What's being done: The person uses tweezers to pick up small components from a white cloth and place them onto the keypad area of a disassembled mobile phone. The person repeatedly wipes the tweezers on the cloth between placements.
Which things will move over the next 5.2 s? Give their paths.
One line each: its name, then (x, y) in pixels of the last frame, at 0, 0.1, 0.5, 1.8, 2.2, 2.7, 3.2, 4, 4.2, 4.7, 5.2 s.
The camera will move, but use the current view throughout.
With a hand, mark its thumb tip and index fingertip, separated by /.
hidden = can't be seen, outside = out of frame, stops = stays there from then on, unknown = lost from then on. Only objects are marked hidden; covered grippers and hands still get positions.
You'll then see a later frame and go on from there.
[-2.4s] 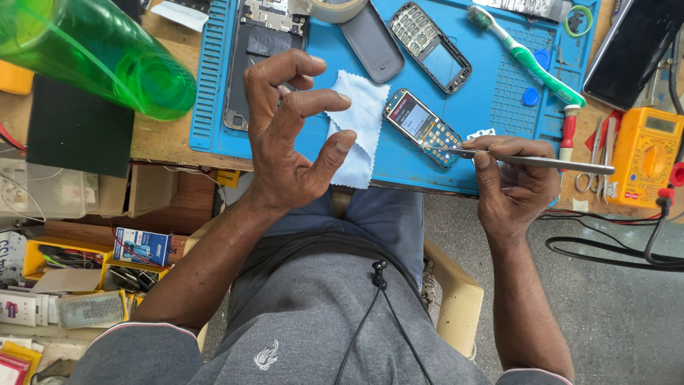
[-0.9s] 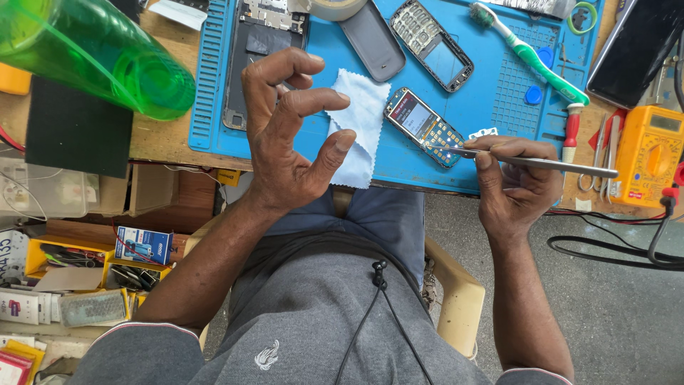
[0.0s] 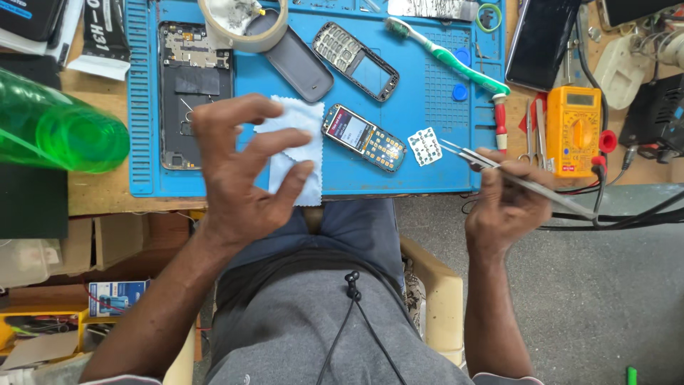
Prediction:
metal tweezers: (517, 180) (504, 192) (474, 198) (469, 195) (465, 197) (479, 194) (493, 177) (384, 175) (381, 171) (390, 174) (403, 178)
left hand: (318, 168)/(309, 138) (340, 178)/(338, 146) (424, 205)/(422, 153) (425, 202)/(412, 156) (425, 200)/(410, 159) (427, 200)/(410, 161) (396, 134)/(425, 121) (271, 149)/(276, 145) (277, 155)/(280, 142) (280, 186)/(299, 168) (268, 192)/(294, 170)
right hand: (488, 168)/(506, 164) (477, 177)/(493, 171) (447, 178)/(458, 174) (441, 176)/(451, 173) (438, 174)/(448, 171) (452, 172)/(458, 167) (472, 163)/(478, 157) (354, 166)/(356, 160) (352, 166)/(355, 158) (359, 167)/(362, 160) (372, 169)/(377, 160)

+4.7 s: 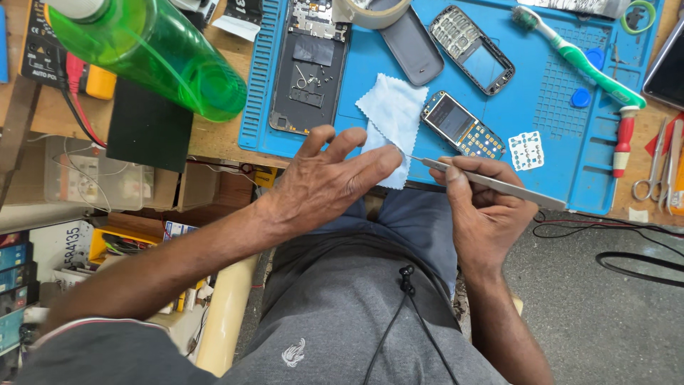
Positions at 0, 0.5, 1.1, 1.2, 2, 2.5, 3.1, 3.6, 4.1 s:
metal tweezers: (488, 183) (501, 190) (462, 200) (459, 203) (465, 205) (439, 221) (455, 214) (541, 195) (447, 212)
left hand: (367, 170)/(392, 157) (353, 174)/(386, 158) (382, 163)/(388, 147) (380, 155)/(385, 148) (374, 153)/(377, 141) (374, 153)/(376, 141) (364, 152)/(379, 138) (386, 147)/(404, 129) (367, 158)/(374, 146)
right hand: (455, 169)/(459, 162) (468, 173)/(475, 166) (434, 182)/(441, 174) (432, 186)/(439, 176) (436, 189)/(443, 183) (417, 198)/(420, 199) (432, 195)/(437, 196) (516, 180)/(529, 175) (423, 194)/(426, 189)

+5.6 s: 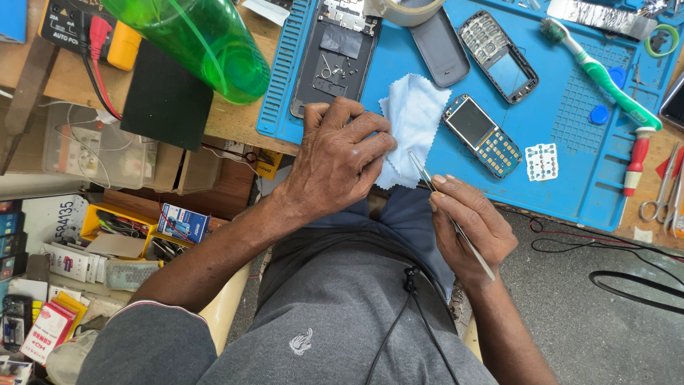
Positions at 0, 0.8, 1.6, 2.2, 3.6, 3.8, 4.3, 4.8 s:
metal tweezers: (452, 217) (471, 206) (467, 207) (481, 209) (562, 212) (561, 214) (557, 216) (555, 219)
pale blue cleaning cloth: (411, 129) (412, 130) (410, 129) (409, 129) (417, 107) stops
left hand: (384, 158)/(391, 146) (384, 158)/(392, 147) (383, 157)/(390, 146) (380, 156)/(390, 144) (448, 177)/(464, 158) (447, 176)/(462, 158) stops
right hand: (429, 197)/(436, 194) (445, 189)/(453, 181) (441, 192)/(447, 183) (456, 194)/(463, 187) (531, 200)/(545, 192) (534, 200)/(546, 195) (529, 201)/(542, 197) (527, 201)/(539, 198)

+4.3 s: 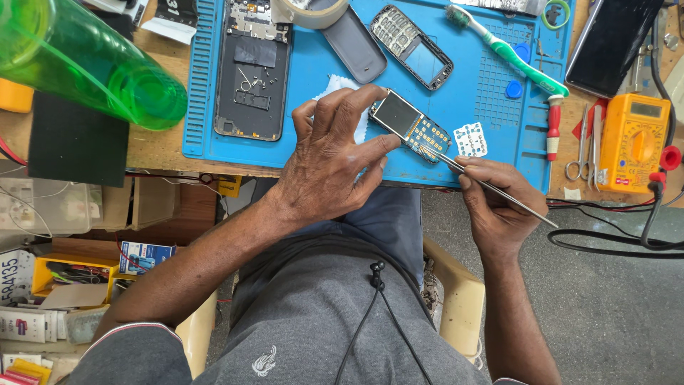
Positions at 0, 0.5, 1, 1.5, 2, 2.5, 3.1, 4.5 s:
metal tweezers: (488, 186) (487, 189) (484, 189) (484, 190) (498, 187) (626, 225) (574, 228) (608, 158)
roll of clear tape: (312, 5) (312, 5) (312, 5) (312, 5) (312, 5) (312, 5) (379, 107) (309, 284)
left hand: (381, 164)/(392, 145) (380, 163)/(391, 146) (381, 162)/(392, 145) (380, 162)/(392, 145) (381, 163)/(394, 143) (348, 210)/(348, 199) (367, 133)/(379, 127) (313, 332)/(308, 251)
right hand: (463, 177)/(472, 170) (462, 177)/(470, 172) (459, 178)/(467, 173) (460, 176)/(468, 171) (476, 179)/(488, 174) (594, 246)/(619, 221) (580, 267)/(608, 244) (317, 337)/(327, 313)

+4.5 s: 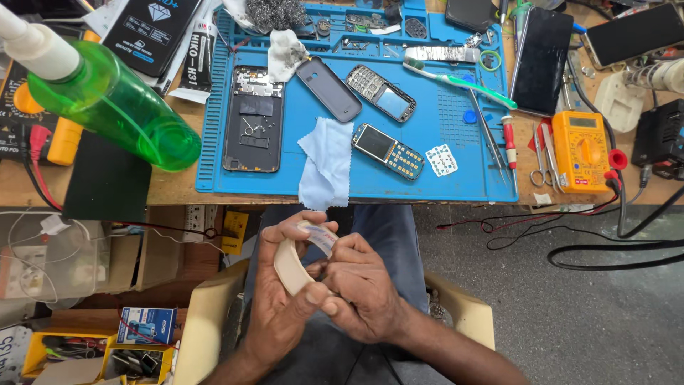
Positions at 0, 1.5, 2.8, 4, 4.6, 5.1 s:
metal tweezers: (486, 130) (530, 154) (482, 222) (479, 219) (476, 221) (469, 223)
roll of clear tape: (307, 260) (285, 110) (274, 120) stops
left hand: (313, 289)/(304, 236) (324, 147)/(330, 98) (438, 220)/(424, 187) (439, 219)/(431, 187) stops
right hand: (318, 309)/(326, 299) (533, 145)/(532, 148) (451, 202)/(456, 192) (449, 200)/(454, 188) (446, 199)/(451, 189) (441, 199)/(447, 189)

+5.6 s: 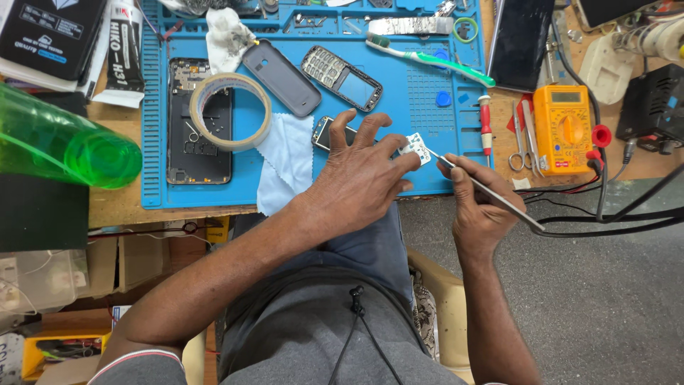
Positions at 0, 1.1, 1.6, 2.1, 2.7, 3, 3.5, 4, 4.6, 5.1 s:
metal tweezers: (486, 190) (478, 180) (474, 182) (482, 176) (475, 181) (475, 187) (480, 183) (380, 202) (369, 205) (384, 203)
pale blue cleaning cloth: (285, 163) (285, 163) (285, 163) (285, 163) (285, 163) (285, 163) (285, 163) (272, 160) (266, 156) (273, 151)
left hand: (407, 184)/(412, 161) (344, 145)/(350, 114) (314, 160)/(314, 131) (318, 170)/(319, 139) (319, 171)/(318, 142) (317, 173)/(313, 143) (312, 172)/(306, 142) (284, 175)/(292, 161) (281, 177)/(290, 161) (295, 173)/(303, 160)
right hand: (455, 168)/(458, 157) (442, 165)/(449, 149) (440, 164)/(448, 149) (445, 161)/(454, 145) (442, 163)/(447, 151) (443, 164)/(448, 154) (447, 161)/(451, 152) (348, 187)/(346, 176) (334, 192)/(334, 177) (351, 189)/(353, 175)

